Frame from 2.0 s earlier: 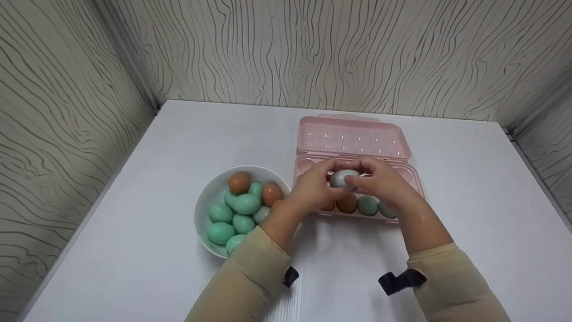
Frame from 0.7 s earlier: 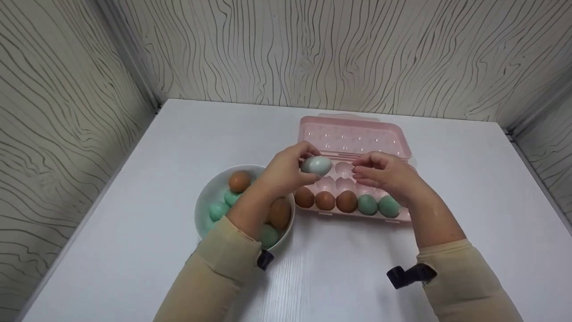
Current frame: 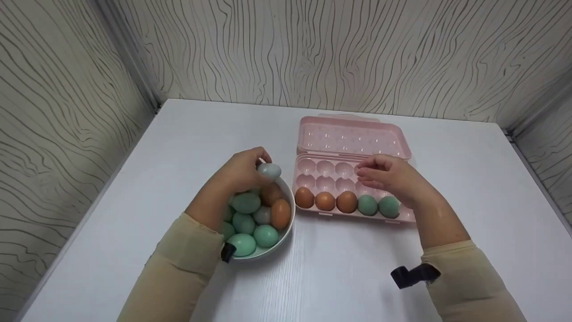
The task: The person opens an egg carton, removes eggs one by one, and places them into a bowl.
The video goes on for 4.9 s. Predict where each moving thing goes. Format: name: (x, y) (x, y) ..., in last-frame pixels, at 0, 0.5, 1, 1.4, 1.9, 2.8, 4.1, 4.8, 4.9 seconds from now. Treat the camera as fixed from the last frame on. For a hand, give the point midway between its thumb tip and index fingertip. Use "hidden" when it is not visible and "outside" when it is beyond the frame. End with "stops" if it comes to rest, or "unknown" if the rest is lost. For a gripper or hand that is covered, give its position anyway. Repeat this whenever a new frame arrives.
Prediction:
pale grey-blue egg: (269, 172) (262, 177) (264, 179) (265, 180) (261, 180) stops
mint green egg: (389, 207) (389, 207) (389, 207) (389, 207) (389, 207) (389, 207) (388, 206) (394, 192) (392, 189)
left hand: (280, 180) (270, 184) (269, 186) (269, 188) (269, 176) (298, 165) (312, 174) (321, 183) (323, 184)
right hand: (364, 179) (364, 179) (365, 180) (365, 180) (366, 180) (385, 184) (389, 213) (399, 196) (396, 192)

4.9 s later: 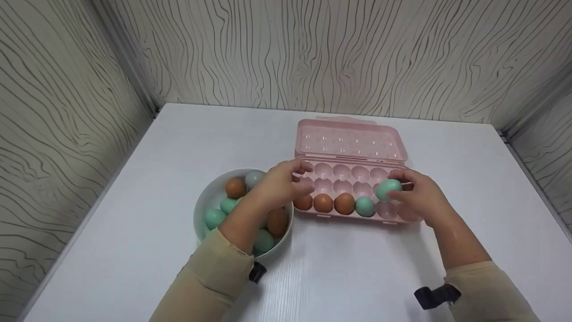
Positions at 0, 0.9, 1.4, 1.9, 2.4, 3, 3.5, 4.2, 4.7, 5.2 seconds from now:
mint green egg: (389, 190) (347, 184) (338, 186) (330, 187) (294, 176) (269, 197) (266, 210) hidden hidden hidden
left hand: (321, 186) (353, 195) (349, 195) (342, 197) (306, 185) (279, 207) (270, 218) (275, 225) (280, 218) unknown
right hand: (393, 193) (354, 186) (343, 187) (340, 190) (352, 187) (362, 183) (366, 183) stops

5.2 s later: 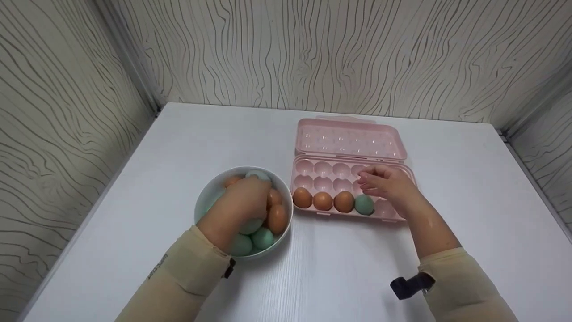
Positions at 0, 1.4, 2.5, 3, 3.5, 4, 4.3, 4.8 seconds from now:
mint green egg: (365, 204) (363, 204) (364, 201) (362, 186) (346, 179) (335, 178) (332, 178) (324, 177)
right hand: (365, 183) (364, 205) (367, 207) (365, 190) (351, 183) (340, 182) stops

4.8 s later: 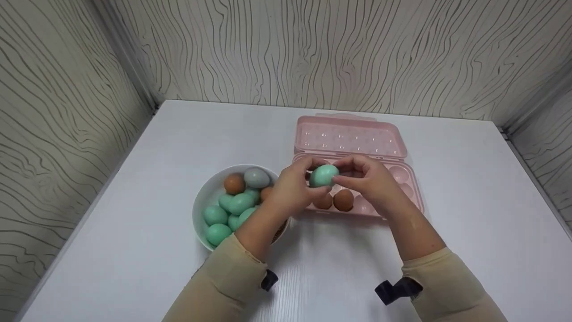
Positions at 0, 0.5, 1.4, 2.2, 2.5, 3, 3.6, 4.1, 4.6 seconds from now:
mint green egg: (324, 176) (291, 174) (267, 191) (260, 200) stops
brown egg: (343, 200) (343, 200) (343, 200) (343, 200) (343, 200) (343, 200) (343, 200) (343, 199) (345, 185)
left hand: (335, 184) (302, 184) (276, 201) (278, 190) (289, 182) (308, 175) (319, 184) (321, 190) (331, 195)
right hand: (338, 180) (346, 179) (349, 179) (353, 181) (355, 183) (352, 190) (346, 205) (348, 205) (349, 191)

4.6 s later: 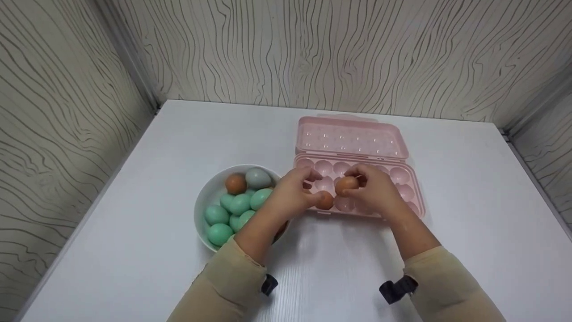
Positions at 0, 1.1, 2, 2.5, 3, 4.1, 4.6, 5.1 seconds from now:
brown egg: (346, 186) (325, 184) (267, 166) hidden hidden hidden hidden hidden
left hand: (332, 195) (339, 195) (280, 176) (245, 186) (235, 199) (233, 192) (247, 179) (266, 173)
right hand: (350, 191) (332, 189) (345, 183) (350, 185) (350, 185) (352, 185) (375, 179) (414, 184)

